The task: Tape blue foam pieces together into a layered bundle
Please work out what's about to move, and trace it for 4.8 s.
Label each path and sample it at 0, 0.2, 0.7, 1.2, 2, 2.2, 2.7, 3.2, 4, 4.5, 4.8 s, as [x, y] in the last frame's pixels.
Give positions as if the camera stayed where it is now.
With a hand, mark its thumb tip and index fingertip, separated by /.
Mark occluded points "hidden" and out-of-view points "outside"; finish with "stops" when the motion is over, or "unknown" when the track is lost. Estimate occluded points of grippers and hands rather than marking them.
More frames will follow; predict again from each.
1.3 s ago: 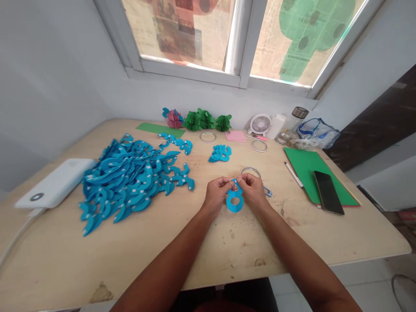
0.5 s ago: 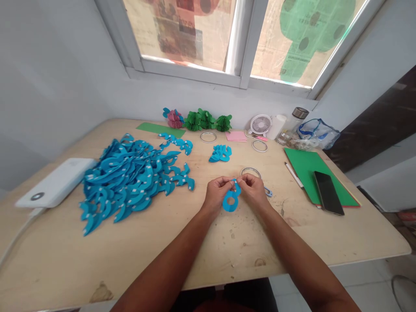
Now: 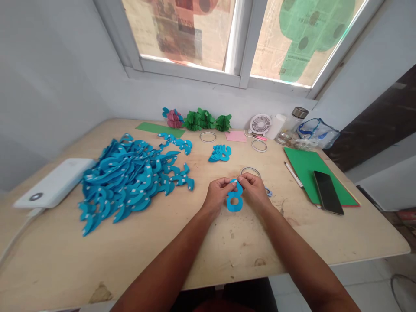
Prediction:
curved blue foam piece with white tape: [235, 198] [235, 198] [234, 198] [234, 197] [233, 198] [234, 198] [234, 199] [231, 191] stops
right hand: [238, 179]/[239, 183] [238, 178]/[238, 183] [236, 181]/[237, 183] [238, 178]/[239, 183] [237, 180]/[239, 184] [238, 178]/[240, 185] [237, 183]/[238, 185] [255, 172]/[253, 175] [251, 177]/[250, 176] stops

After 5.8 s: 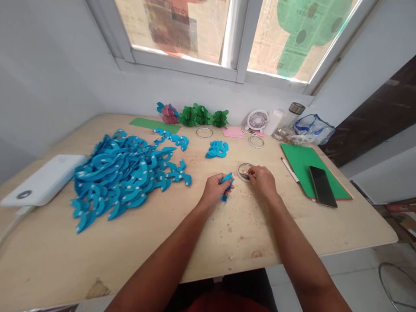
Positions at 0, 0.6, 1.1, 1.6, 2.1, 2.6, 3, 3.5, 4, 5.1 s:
curved blue foam piece with white tape: [227, 185] [227, 185] [227, 185] [227, 184] [227, 185] [227, 185] [226, 182] [231, 182] [226, 176] [226, 174]
left hand: [233, 182]/[233, 183] [233, 182]/[234, 184] [232, 182]/[233, 183] [232, 182]/[234, 183] [233, 182]/[234, 183] [231, 182]/[233, 183] [226, 179]/[228, 176] [232, 178]/[232, 176] [227, 177]/[228, 177] [229, 176]/[227, 174]
right hand: [251, 175]/[248, 175] [251, 176]/[247, 176] [252, 177]/[247, 177] [248, 178]/[247, 178] [248, 179]/[247, 178] [252, 173]/[251, 173] [236, 175]/[238, 170] [236, 176]/[240, 165] [240, 172]/[239, 170] [234, 175]/[231, 175]

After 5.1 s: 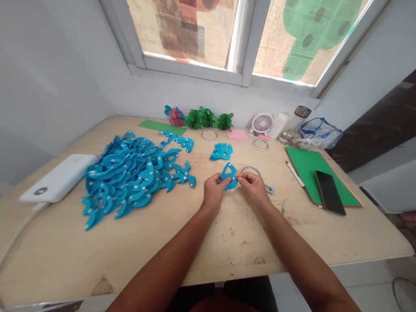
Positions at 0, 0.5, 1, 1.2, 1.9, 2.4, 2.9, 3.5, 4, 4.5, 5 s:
left hand: [233, 179]/[231, 176] [234, 180]/[231, 176] [234, 181]/[231, 176] [234, 181]/[231, 176] [234, 181]/[231, 177] [233, 181]/[230, 177] [234, 181]/[232, 178] [231, 174]/[235, 176] [235, 179]/[234, 180] [233, 178]/[231, 182] [178, 180]/[177, 171]

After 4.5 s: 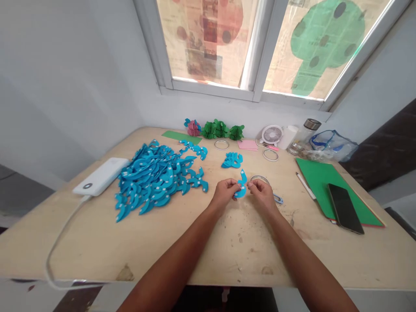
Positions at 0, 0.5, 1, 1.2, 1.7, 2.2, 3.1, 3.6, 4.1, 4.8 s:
small stack of blue foam pieces: [233, 160] [233, 160] [233, 160] [233, 160] [233, 160] [233, 160] [233, 173] [231, 181] stops
left hand: [242, 184]/[240, 189] [192, 184]/[192, 176] [189, 179]/[189, 181] [188, 181]/[191, 172] [202, 185]/[199, 175] [203, 178]/[197, 165] [237, 191]/[236, 179] [235, 196]/[236, 192] [233, 193]/[234, 194] [242, 202]/[246, 201]

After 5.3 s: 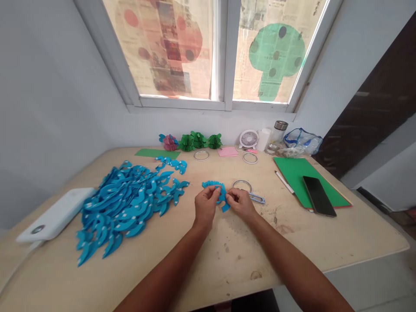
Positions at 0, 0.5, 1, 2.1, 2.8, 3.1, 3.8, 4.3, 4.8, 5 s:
light blue thread snips: [257, 199] [257, 199] [238, 192] [238, 202] [234, 201] stops
left hand: [222, 189]/[221, 188] [229, 192]/[230, 190] [230, 194]/[232, 192] [230, 191]/[230, 191] [230, 191]/[230, 195] stops
right hand: [227, 197]/[226, 202] [245, 188]/[243, 188] [242, 191]/[240, 190] [233, 190]/[234, 187] [232, 189]/[233, 186] [235, 188]/[235, 184] [237, 189]/[232, 191] [237, 190]/[234, 193] stops

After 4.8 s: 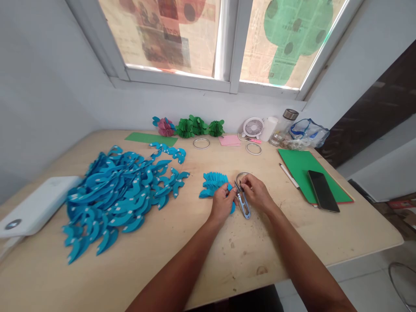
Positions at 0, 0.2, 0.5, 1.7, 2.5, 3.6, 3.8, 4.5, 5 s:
right hand: [243, 186]/[243, 186] [244, 184]/[242, 186] [243, 184]/[241, 185] [248, 179]/[248, 180] [241, 182]/[241, 184] unknown

